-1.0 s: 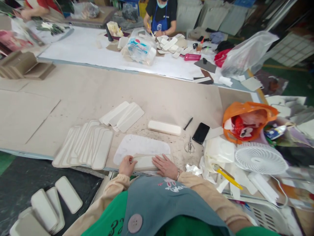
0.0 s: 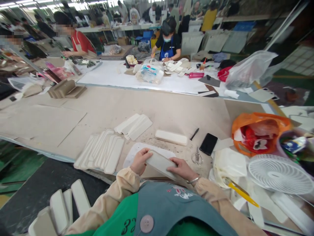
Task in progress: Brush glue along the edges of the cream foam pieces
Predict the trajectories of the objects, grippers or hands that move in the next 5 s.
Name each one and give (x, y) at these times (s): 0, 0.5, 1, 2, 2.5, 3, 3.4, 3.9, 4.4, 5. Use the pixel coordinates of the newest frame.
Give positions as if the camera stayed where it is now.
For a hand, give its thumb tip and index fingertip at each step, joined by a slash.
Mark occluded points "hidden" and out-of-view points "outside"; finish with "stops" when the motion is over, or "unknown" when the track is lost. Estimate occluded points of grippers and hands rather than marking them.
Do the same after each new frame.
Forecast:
thin cream foam strip: (161, 164) (171, 165) (169, 155) (172, 152) (173, 152) (172, 149) (172, 144) (172, 141) (170, 136) (170, 136)
rounded cream panel with beige border: (161, 165) (172, 167) (171, 155) (173, 151) (173, 152) (173, 148) (172, 144) (172, 141) (170, 136) (170, 137)
left hand: (154, 154)/(152, 154) (160, 154)/(160, 150) (155, 150)/(153, 146) (151, 143)/(156, 144) (157, 144)/(157, 146) (159, 141)/(158, 143) (158, 137)/(159, 139) (160, 137)/(159, 136) (160, 133)/(158, 132) (151, 139)/(149, 137)
right hand: (167, 169)/(166, 164) (173, 167)/(175, 165) (188, 160)/(188, 158) (189, 154)/(188, 154) (189, 152)/(191, 156) (191, 148)/(191, 153) (189, 143)/(189, 148) (188, 140)/(188, 146) (186, 137)/(186, 141) (202, 142)/(214, 140)

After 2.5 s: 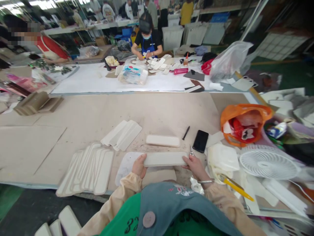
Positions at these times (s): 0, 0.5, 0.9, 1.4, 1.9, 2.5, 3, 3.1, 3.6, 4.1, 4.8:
thin cream foam strip: (165, 159) (165, 154) (164, 149) (163, 145) (162, 139) stops
rounded cream panel with beige border: (165, 159) (165, 155) (164, 150) (163, 146) (162, 140) stops
left hand: (147, 154)/(148, 155) (149, 150)/(149, 152) (148, 145)/(150, 145) (151, 144)/(150, 142) (150, 139)/(148, 138) (141, 146)/(140, 144) (139, 153)/(139, 148) (139, 153)/(139, 149) (139, 153)/(139, 148) (138, 152)/(136, 149) (138, 152)/(136, 149)
right hand: (182, 157)/(184, 160) (183, 151)/(184, 156) (180, 145)/(181, 150) (179, 142)/(180, 148) (177, 138)/(178, 143) (194, 140)/(205, 137) (194, 142)/(206, 138) (195, 142)/(206, 137) (195, 142)/(207, 137) (194, 139)/(207, 134) (181, 159)/(180, 152)

